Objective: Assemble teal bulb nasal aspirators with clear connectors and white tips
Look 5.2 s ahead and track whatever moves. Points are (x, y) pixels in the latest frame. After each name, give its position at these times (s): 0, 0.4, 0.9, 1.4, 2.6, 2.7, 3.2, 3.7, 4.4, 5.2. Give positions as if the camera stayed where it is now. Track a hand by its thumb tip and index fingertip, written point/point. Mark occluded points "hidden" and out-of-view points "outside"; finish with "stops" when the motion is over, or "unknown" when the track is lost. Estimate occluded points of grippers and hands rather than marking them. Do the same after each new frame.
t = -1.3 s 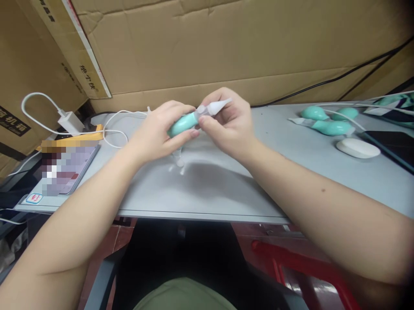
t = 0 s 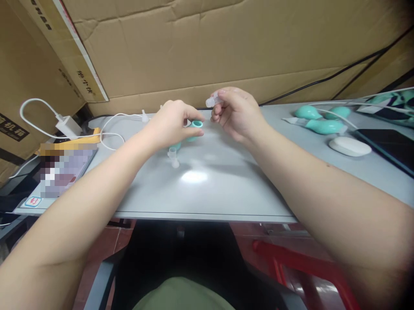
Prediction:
teal bulb: (193, 129) (189, 140) (186, 140) stops
teal bulb: hidden (148, 132) hidden hidden (153, 138) (152, 138) (164, 130) (181, 118) (168, 129) (158, 143)
clear connector: (211, 102) (201, 111) (189, 118) (181, 112) (187, 152) stops
white cone tip: (218, 98) (215, 103) (201, 114) (183, 160) (188, 162) stops
clear connector: hidden (147, 125) hidden hidden hidden hidden hidden (195, 109) (186, 126) (169, 122)
white cone tip: (144, 115) (144, 115) (144, 115) hidden hidden hidden (197, 112) (207, 104) (194, 123) (177, 115)
left hand: (197, 133)/(200, 126) (193, 139)/(194, 134) (194, 125)/(194, 127) (187, 114)/(183, 114) (169, 122)/(161, 116) (174, 118)/(162, 116) (194, 113)/(189, 118) (195, 121)/(194, 112) (182, 134)/(176, 137) (159, 143)/(158, 143)
right hand: (213, 87)/(214, 97) (197, 98)/(210, 104) (185, 120)/(199, 119) (186, 164)/(191, 164) (182, 141)/(187, 144) (183, 137)/(187, 142) (181, 119)/(185, 109) (205, 90)/(213, 97) (185, 108)/(199, 121) (155, 127)/(169, 124)

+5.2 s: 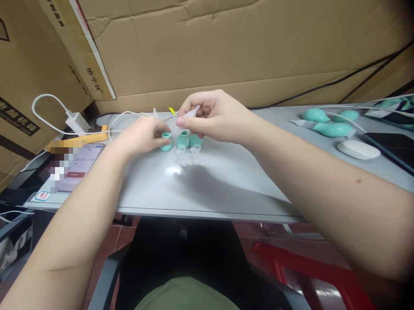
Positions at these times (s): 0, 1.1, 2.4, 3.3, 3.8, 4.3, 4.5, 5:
teal bulb: (172, 132) (172, 132) (172, 132) (165, 118) (188, 124) (224, 112) (223, 130) (214, 139)
clear connector: (180, 121) (160, 118) (158, 153) (161, 155) stops
white cone tip: (191, 114) (169, 145) hidden (168, 163) stops
clear connector: (172, 120) (172, 120) (172, 120) (178, 108) (209, 115) (234, 101) (231, 102) (224, 107)
white cone tip: (155, 113) (155, 113) (155, 113) (191, 100) (219, 115) (246, 100) (243, 101) (236, 106)
left hand: (167, 142)/(166, 141) (165, 124)/(163, 131) (153, 154)/(146, 142) (180, 114)/(179, 108) (196, 124)/(191, 125) (225, 118)/(230, 115) (221, 135)/(222, 130) (217, 134)/(211, 119)
right hand: (168, 125)/(181, 122) (160, 147)/(166, 149) (168, 163)/(167, 158) (165, 106)/(176, 93) (209, 98)/(226, 110) (236, 89)/(245, 95) (236, 86)/(246, 96) (227, 87)/(236, 103)

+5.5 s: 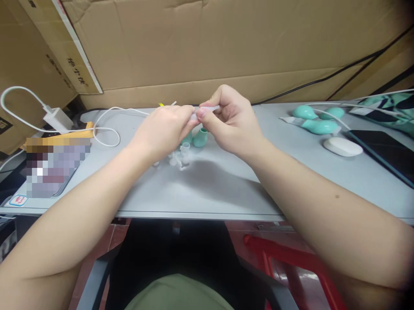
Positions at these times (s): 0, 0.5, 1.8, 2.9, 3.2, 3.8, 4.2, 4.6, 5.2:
clear connector: (195, 115) (167, 102) (185, 134) (185, 132) (184, 133) (183, 138) (185, 135) (180, 132) (195, 128)
white cone tip: (208, 109) (195, 154) (196, 161) stops
left hand: (198, 119)/(189, 127) (172, 103)/(167, 110) (177, 138)/(169, 144) (182, 137)/(172, 143) (182, 138)/(169, 145) (181, 142)/(170, 148) (178, 138)/(169, 145) (177, 134)/(167, 141) (190, 133)/(194, 133)
right hand: (185, 105)/(206, 113) (195, 161)/(200, 159) (191, 138)/(190, 141) (192, 138)/(194, 137) (190, 138)/(193, 138) (189, 138)/(196, 140) (183, 135)/(198, 136) (198, 136)/(205, 135) (208, 141)/(212, 144)

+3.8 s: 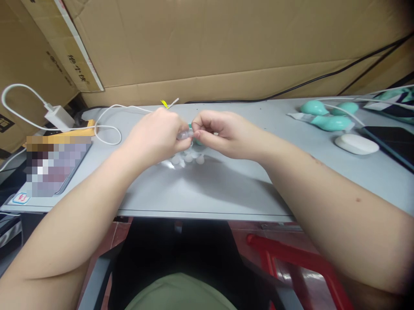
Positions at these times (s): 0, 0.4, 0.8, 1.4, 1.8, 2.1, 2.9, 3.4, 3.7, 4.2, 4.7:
clear connector: (186, 135) (188, 132) (183, 130) (198, 126) (198, 127) (204, 141) (203, 144) stops
white cone tip: (200, 159) (200, 159) (200, 159) (200, 159) (200, 159) (200, 159) (200, 159) (195, 118) (196, 119) (195, 118) (197, 111)
left hand: (184, 140)/(172, 146) (181, 136)/(171, 143) (180, 132)/(170, 139) (194, 131)/(198, 130) (195, 133)/(206, 97) (195, 131)/(203, 122) (198, 155)/(197, 163) (187, 114)/(187, 113) (203, 122)/(196, 124) (197, 122)/(195, 119) (203, 112)/(198, 113)
right hand: (192, 136)/(200, 137) (187, 132)/(202, 133) (202, 134)/(209, 133) (212, 139)/(216, 142) (193, 129)/(204, 124) (204, 139)/(210, 140) (204, 142)/(202, 144) (190, 117)/(198, 115) (191, 118)/(197, 113) (192, 116)/(198, 115) (196, 110)/(197, 111)

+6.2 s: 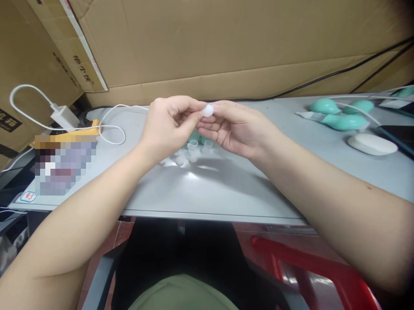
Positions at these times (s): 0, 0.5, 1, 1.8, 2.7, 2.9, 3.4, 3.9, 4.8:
white cone tip: (193, 158) (193, 158) (193, 158) (193, 158) hidden hidden (195, 159) (197, 123) (198, 114)
white cone tip: (208, 110) (205, 108) (207, 107) (206, 105) (208, 162) stops
left hand: (209, 111)/(206, 110) (198, 108)/(205, 112) (199, 109)/(207, 113) (205, 106)/(202, 107) (200, 155)/(202, 165) (199, 156)/(203, 161) (186, 153)/(187, 161) (205, 131)/(183, 124) (203, 117)/(193, 116)
right hand: (199, 104)/(203, 109) (197, 102)/(206, 109) (197, 100)/(212, 110) (200, 100)/(207, 102) (223, 154)/(231, 161) (221, 155)/(226, 163) (226, 139)/(231, 146) (192, 122)/(202, 120) (192, 112)/(204, 115)

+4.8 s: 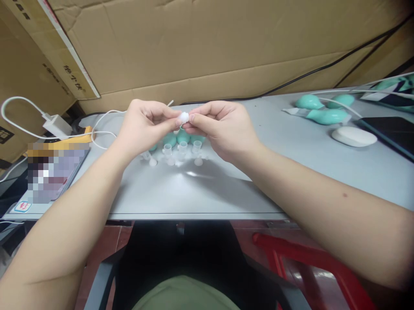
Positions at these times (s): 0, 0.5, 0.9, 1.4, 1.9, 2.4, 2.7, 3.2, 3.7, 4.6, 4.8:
clear connector: (182, 148) (182, 148) (182, 148) (182, 148) (182, 150) (181, 152) (181, 153) (176, 138) (174, 134) (178, 123) (179, 122)
white cone tip: (184, 117) (187, 113) (185, 112) (176, 152) hidden hidden hidden (179, 161) stops
left hand: (188, 120)/(180, 119) (188, 114)/(182, 117) (189, 111)/(184, 114) (169, 151)/(177, 156) (175, 162)/(180, 166) (177, 160)/(182, 163) (178, 159)/(182, 162) (168, 137)/(175, 141) (170, 135)/(177, 136) (183, 127)/(182, 128) (181, 125)/(182, 125)
right hand: (177, 116)/(189, 118) (181, 109)/(194, 112) (181, 111)/(194, 111) (197, 151)/(194, 158) (193, 179)/(184, 180) (194, 165)/(192, 175) (192, 158)/(191, 166) (188, 141)/(181, 146) (187, 147)/(181, 152) (179, 123)/(186, 127) (183, 123)/(187, 128)

